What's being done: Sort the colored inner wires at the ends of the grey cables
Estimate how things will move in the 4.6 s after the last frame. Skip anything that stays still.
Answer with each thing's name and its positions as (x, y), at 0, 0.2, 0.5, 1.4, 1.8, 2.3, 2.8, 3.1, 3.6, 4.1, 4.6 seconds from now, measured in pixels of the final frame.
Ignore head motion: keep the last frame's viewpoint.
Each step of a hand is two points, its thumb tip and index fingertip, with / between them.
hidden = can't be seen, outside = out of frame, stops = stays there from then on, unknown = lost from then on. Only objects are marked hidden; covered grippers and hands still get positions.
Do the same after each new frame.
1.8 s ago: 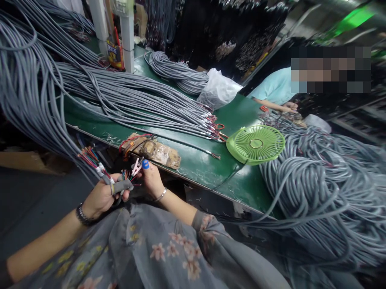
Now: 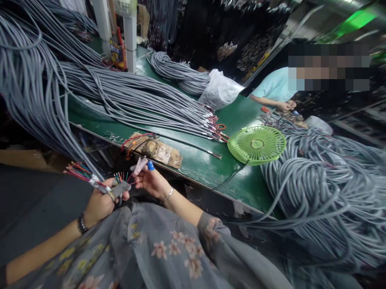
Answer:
bunch of grey cables with colored wire ends: (103, 188) (103, 188) (101, 187) (105, 185) (103, 178) (110, 172) (108, 177) (106, 184) (110, 181) (124, 191) (126, 197)
left hand: (129, 184)/(126, 190) (128, 185)/(126, 191) (128, 184)/(125, 187) (130, 181)/(128, 185) (131, 184)/(126, 192) (136, 180)/(130, 188) (136, 182)/(129, 191) (132, 186)/(125, 196) (136, 187)/(132, 185) (132, 200)/(139, 190) (141, 204)/(148, 183)
right hand: (141, 161)/(135, 172) (133, 180)/(135, 180) (130, 174)/(135, 178) (144, 153)/(136, 164) (140, 158)/(136, 166) (140, 159)/(137, 162) (143, 157)/(137, 165) (144, 162)/(140, 170) (137, 176)/(139, 177) (127, 194)/(127, 196) (133, 200)/(132, 203)

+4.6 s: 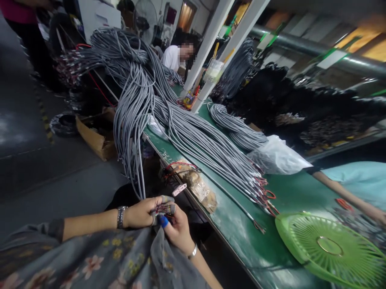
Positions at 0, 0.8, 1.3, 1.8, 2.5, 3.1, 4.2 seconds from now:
bunch of grey cables with colored wire ends: (154, 209) (150, 199) (150, 195) (150, 195) (145, 186) stops
left hand: (164, 225)/(177, 207) (168, 214)/(156, 217) (161, 215)/(152, 216) (162, 211)/(156, 216) (163, 202)/(155, 204) (166, 203)/(155, 206) (166, 203)/(154, 206)
right hand: (160, 215)/(157, 217) (166, 202)/(166, 205) (158, 202)/(162, 201) (162, 201)/(163, 199) (160, 197)/(162, 194) (162, 195)/(163, 199) (165, 198)/(164, 198)

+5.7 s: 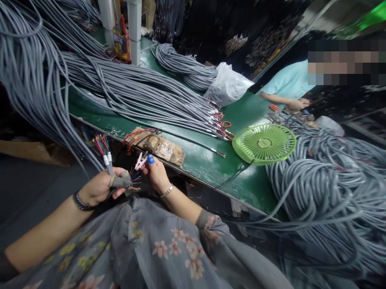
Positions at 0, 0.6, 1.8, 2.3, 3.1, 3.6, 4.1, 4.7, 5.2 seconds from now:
bunch of grey cables with colored wire ends: (110, 169) (117, 169) (113, 172) (109, 176) (114, 171) (106, 177) (110, 175) (109, 184) (107, 181)
right hand: (146, 155)/(140, 166) (147, 147)/(136, 161) (147, 146)/(136, 159) (142, 153)/(137, 162) (145, 146)/(135, 158) (145, 149)/(136, 160) (146, 148)/(135, 160) (128, 183)/(133, 180) (127, 178)/(135, 179)

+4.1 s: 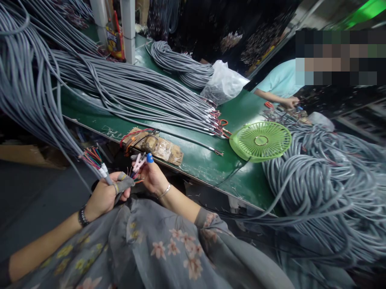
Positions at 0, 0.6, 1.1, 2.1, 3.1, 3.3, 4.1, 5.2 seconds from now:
bunch of grey cables with colored wire ends: (107, 177) (106, 186) (105, 184) (109, 177) (109, 188) (105, 187) (109, 177) (106, 179)
left hand: (136, 181)/(128, 190) (137, 188)/(128, 195) (134, 184)/(127, 196) (138, 179)/(132, 189) (137, 189)/(131, 198) (134, 186)/(128, 196) (137, 180)/(131, 188) (136, 179)/(130, 189)
right hand: (144, 149)/(133, 161) (126, 185)/(131, 182) (125, 180)/(133, 181) (143, 148)/(135, 159) (129, 186)/(134, 183) (132, 182)/(135, 182) (142, 149)/(133, 160) (143, 148)/(134, 160)

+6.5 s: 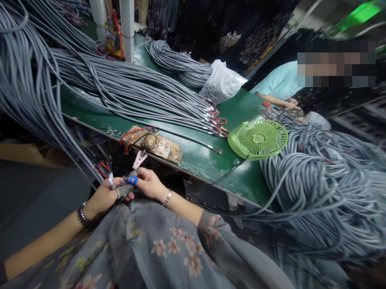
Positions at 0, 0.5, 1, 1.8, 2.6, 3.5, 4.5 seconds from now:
bunch of grey cables with colored wire ends: (112, 184) (109, 183) (102, 183) (111, 169) (104, 176) (109, 184) (105, 183)
left hand: (137, 189)/(131, 194) (135, 185)/(127, 191) (133, 183)/(127, 192) (137, 179)/(133, 182) (135, 178)/(131, 184) (137, 187)/(130, 192) (132, 182)/(127, 189)
right hand: (124, 180)/(131, 179) (121, 180)/(129, 177) (140, 160)/(141, 169) (142, 150)/(133, 159) (144, 153)/(134, 162) (131, 181)/(133, 181) (128, 178)/(134, 179)

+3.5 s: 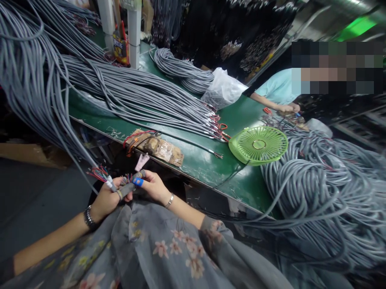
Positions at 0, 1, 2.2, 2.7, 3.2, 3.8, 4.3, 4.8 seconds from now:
bunch of grey cables with colored wire ends: (112, 185) (108, 183) (108, 182) (106, 183) (104, 184) (106, 176) (112, 172) (106, 181)
left hand: (139, 189)/(132, 194) (134, 183)/(129, 190) (135, 185)/(128, 193) (133, 184)/(126, 191) (131, 181)/(125, 188) (137, 180)/(131, 186) (139, 177)/(132, 185) (137, 181)/(131, 188)
right hand: (134, 182)/(135, 182) (130, 179)/(136, 181) (130, 181)/(132, 179) (128, 179)/(134, 178) (126, 180)/(133, 179) (147, 155)/(139, 166) (144, 148)/(137, 157) (144, 153)/(137, 162)

